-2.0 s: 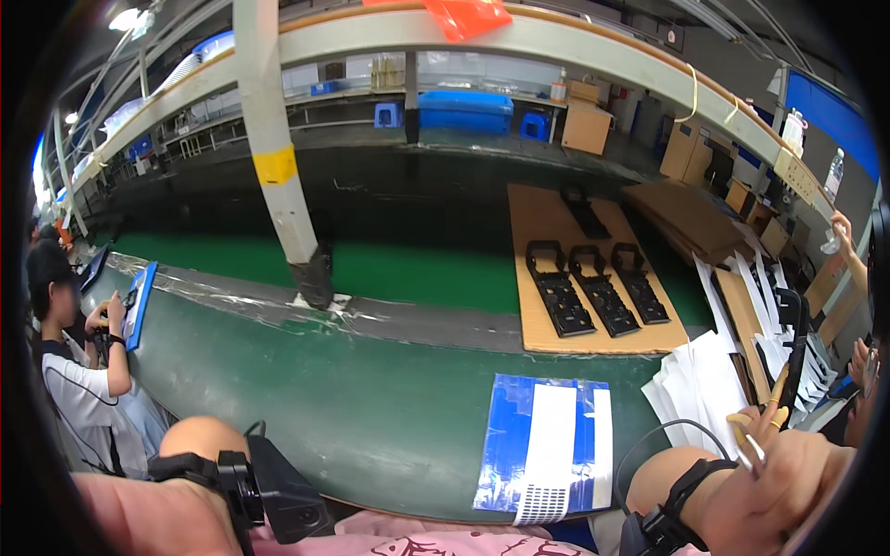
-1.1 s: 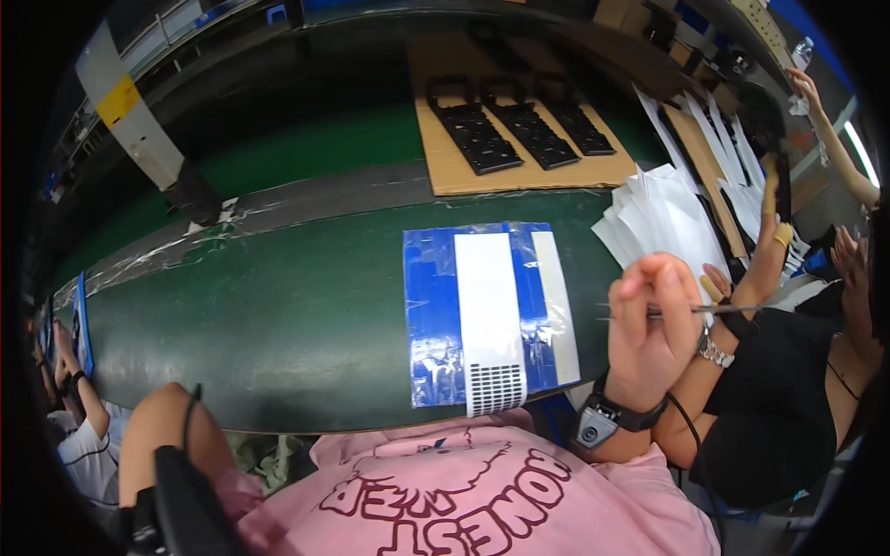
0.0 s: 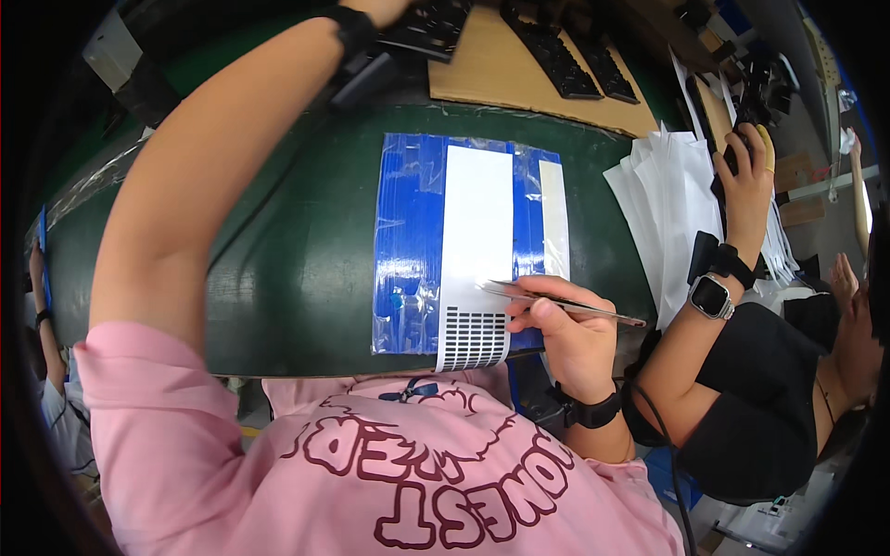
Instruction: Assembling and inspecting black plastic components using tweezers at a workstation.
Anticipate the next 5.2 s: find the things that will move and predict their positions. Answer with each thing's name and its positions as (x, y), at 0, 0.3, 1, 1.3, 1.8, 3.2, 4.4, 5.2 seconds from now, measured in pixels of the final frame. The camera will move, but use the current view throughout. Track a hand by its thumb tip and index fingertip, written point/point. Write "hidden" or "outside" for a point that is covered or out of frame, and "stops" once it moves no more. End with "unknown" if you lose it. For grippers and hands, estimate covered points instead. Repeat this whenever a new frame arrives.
metal tweezers: (567, 304) (554, 314) (544, 304) (522, 289) (460, 273) (550, 295) (446, 231) (452, 236)
black plastic housing: (428, 24) (381, 106) (370, 216) (369, 228) (349, 220) (340, 205) (344, 220) (347, 220)
left hand: outside (322, 37)/(360, 34) (332, 200)/(354, 164) (331, 201)/(370, 162) (307, 190)/(359, 153) (324, 234)/(323, 148) (297, 193)/(343, 164) (296, 202)/(342, 165)
right hand: (543, 305)/(533, 280) (522, 311)/(520, 294) (509, 304)/(523, 294) (501, 295)/(520, 266) (428, 283)/(447, 245) (523, 294)/(536, 277) (418, 248)/(433, 202) (418, 248)/(431, 213)

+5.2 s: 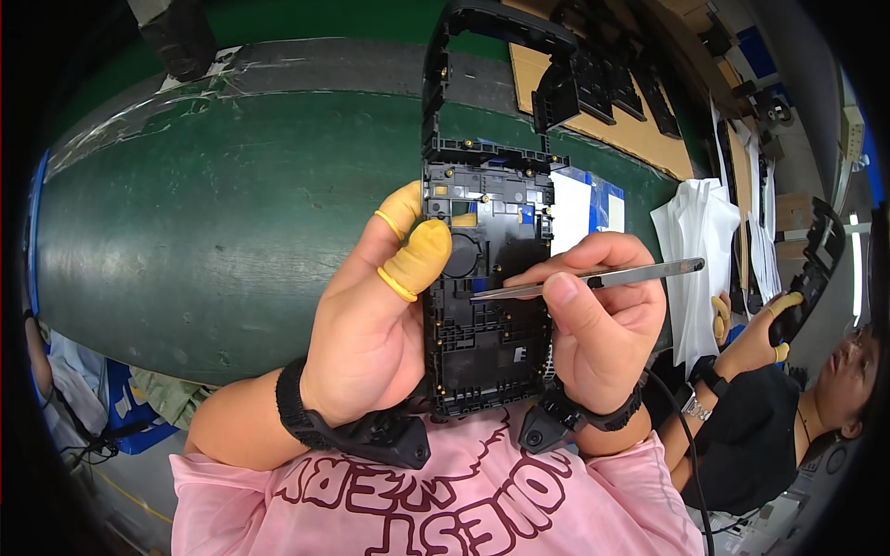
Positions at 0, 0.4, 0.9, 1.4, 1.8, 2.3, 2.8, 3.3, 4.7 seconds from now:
metal tweezers: (591, 281) (590, 280) (591, 273) (598, 266) (680, 318) (664, 357) (670, 347) (662, 332) (670, 318)
black plastic housing: (489, 250) (490, 250) (488, 247) (489, 244) (464, 60) outside outside outside hidden
black plastic housing: (591, 89) (591, 89) (591, 89) (591, 89) (591, 89) (591, 89) (591, 89) (594, 83) (546, 223)
left hand: (432, 219)/(470, 179) (436, 222)/(473, 180) (432, 217)/(471, 177) (471, 290)/(467, 183) (436, 25)/(456, 29) outside outside (575, 58)/(543, 43) (474, 189)/(494, 174)
right hand: (554, 287)/(567, 253) (556, 284)/(567, 251) (550, 277)/(564, 248) (579, 266)/(586, 240) (675, 311)/(675, 299) (656, 352)/(660, 342) (664, 345)/(667, 333) (653, 328)/(656, 311) (659, 317)/(664, 296)

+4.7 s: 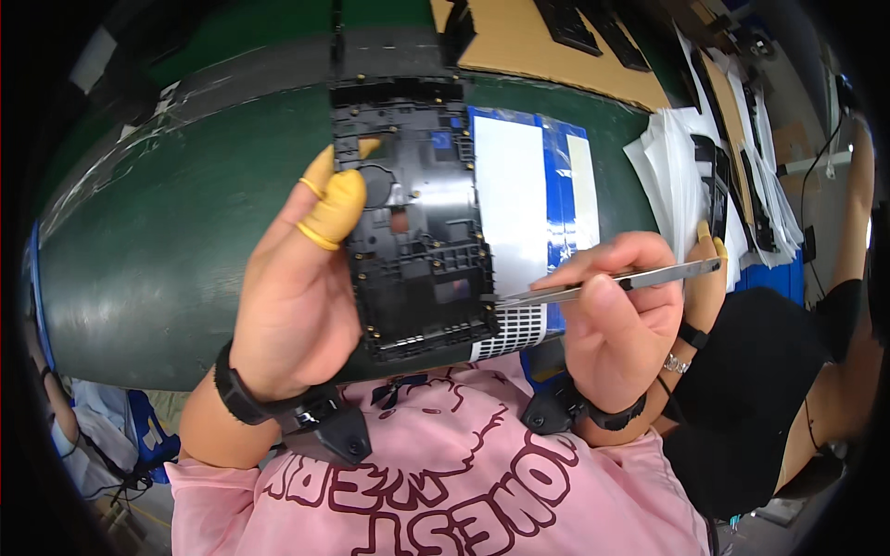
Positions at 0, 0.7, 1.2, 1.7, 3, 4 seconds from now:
metal tweezers: (609, 285) (527, 263) (523, 268) (579, 278) (544, 252) (528, 248)
black plastic housing: (413, 195) (342, 207) (347, 218) (365, 211) (388, 237) (384, 233)
left hand: (341, 171)/(385, 143) (328, 189)/(372, 138) (324, 192)/(370, 143) (385, 292)/(339, 149) (319, 197)/(377, 155) (320, 209)/(381, 159)
right hand: (593, 284)/(602, 257) (486, 273)/(496, 235) (483, 276)/(494, 243) (572, 278)/(580, 252) (498, 256)/(516, 217) (481, 255)/(492, 224)

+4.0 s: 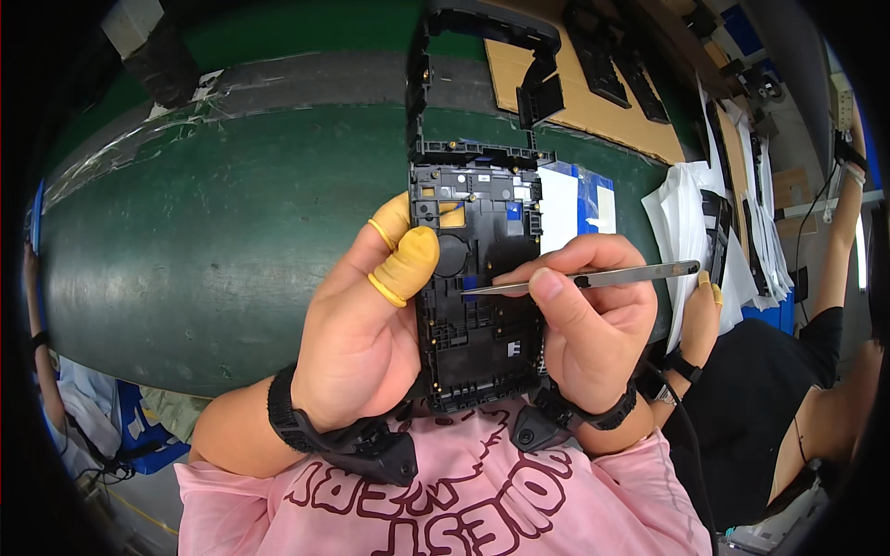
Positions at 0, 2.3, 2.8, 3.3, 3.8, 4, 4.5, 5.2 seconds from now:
metal tweezers: (584, 279) (593, 324) (603, 246) (713, 94) (664, 256) (611, 253) (592, 257) (520, 271)
black plastic housing: (480, 253) (180, 44) (180, 44) (180, 44) (180, 44) (180, 44) hidden hidden
white sheet of black stickers: (559, 222) (559, 222) (478, 262) outside (544, 170) (495, 148) (488, 142) (456, 176)
blue taped board: (581, 208) (475, 230) (455, 228) (460, 227) (450, 237) stops
left hand: (412, 224)/(459, 188) (411, 331)/(413, 222) (397, 351)/(405, 266) (396, 361)/(406, 262) (514, 41)/(529, 41) (489, 56)/(486, 43) (469, 34)/(480, 33) (446, 93)/(438, 88)
right hand: (544, 283)/(554, 257) (557, 335)/(552, 335) (572, 277)/(576, 294) (780, 28)/(777, 12) (615, 276)/(624, 282) (564, 285)/(566, 246) (542, 288)/(552, 250) (511, 297)/(526, 266)

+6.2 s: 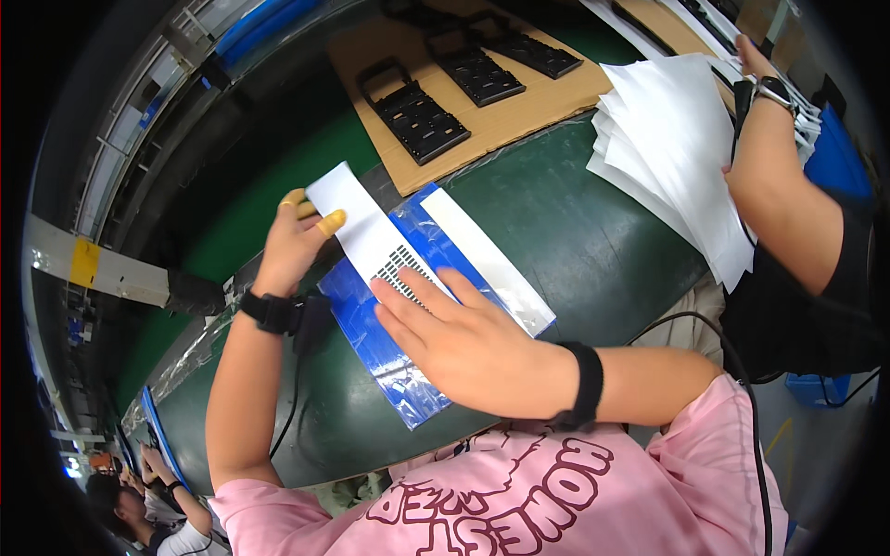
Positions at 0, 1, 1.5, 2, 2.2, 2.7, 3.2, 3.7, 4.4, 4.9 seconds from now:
metal tweezers: hidden hidden (467, 223) (418, 263) (421, 262) (485, 228) (486, 227) (389, 289) (400, 312) (400, 315)
black plastic housing: (416, 118) (379, 120) (284, 222) (282, 303) (271, 314) (341, 321) (335, 309) (336, 319) (328, 320) (327, 321)
left hand: (336, 213)/(310, 194) (349, 121)/(348, 137) (256, 221)/(271, 208) (243, 319)/(263, 290) (232, 328)/(251, 299) (287, 331)/(318, 306) (286, 330)/(308, 304) (293, 329)/(309, 303) (283, 325)/(303, 296) (284, 327)/(303, 297)
right hand: (433, 347)/(400, 309) (475, 317)/(442, 298) (421, 253)/(422, 248) (393, 276)/(389, 283) (396, 274)/(394, 279) (458, 248)/(462, 239) (459, 250)/(461, 242) (371, 314)/(365, 281) (386, 334)/(377, 307) (384, 330)/(383, 305)

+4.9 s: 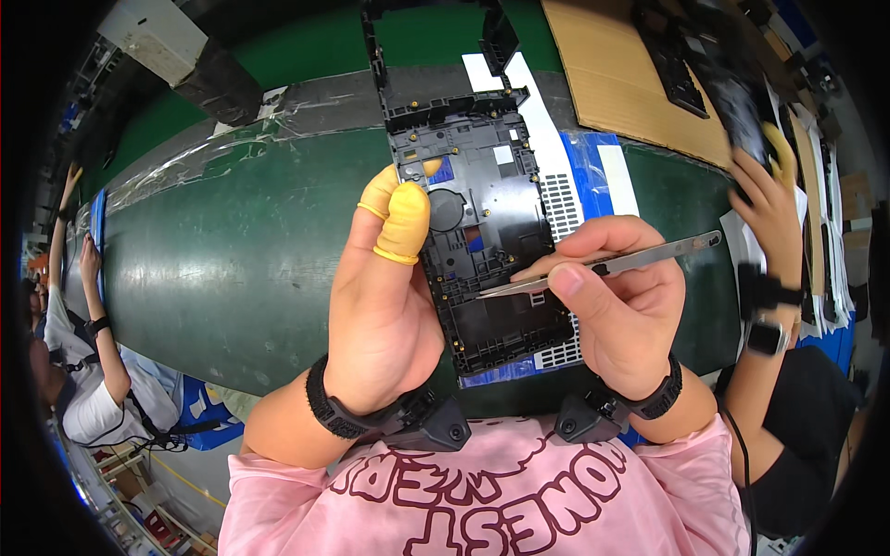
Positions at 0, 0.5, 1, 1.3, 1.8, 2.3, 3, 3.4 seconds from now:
metal tweezers: (598, 268) (626, 263) (657, 212) (643, 212) (665, 217) (605, 256) (599, 246) (599, 246)
black plastic housing: (476, 215) (495, 202) (464, 188) (448, 195) (469, 216) (491, 231) stops
left hand: (407, 188)/(443, 160) (494, 290)/(446, 153) (462, 271)/(402, 127) (366, 181)/(399, 135) (386, 183)/(431, 146) (410, 198)/(455, 158) (415, 196)/(459, 164) (415, 196)/(459, 165)
right hand: (564, 274)/(571, 241) (567, 275)/(573, 242) (627, 210)/(630, 197) (620, 209)/(620, 196) (646, 216)/(641, 196) (568, 267)/(572, 217) (567, 254)/(573, 212) (564, 255)/(568, 213)

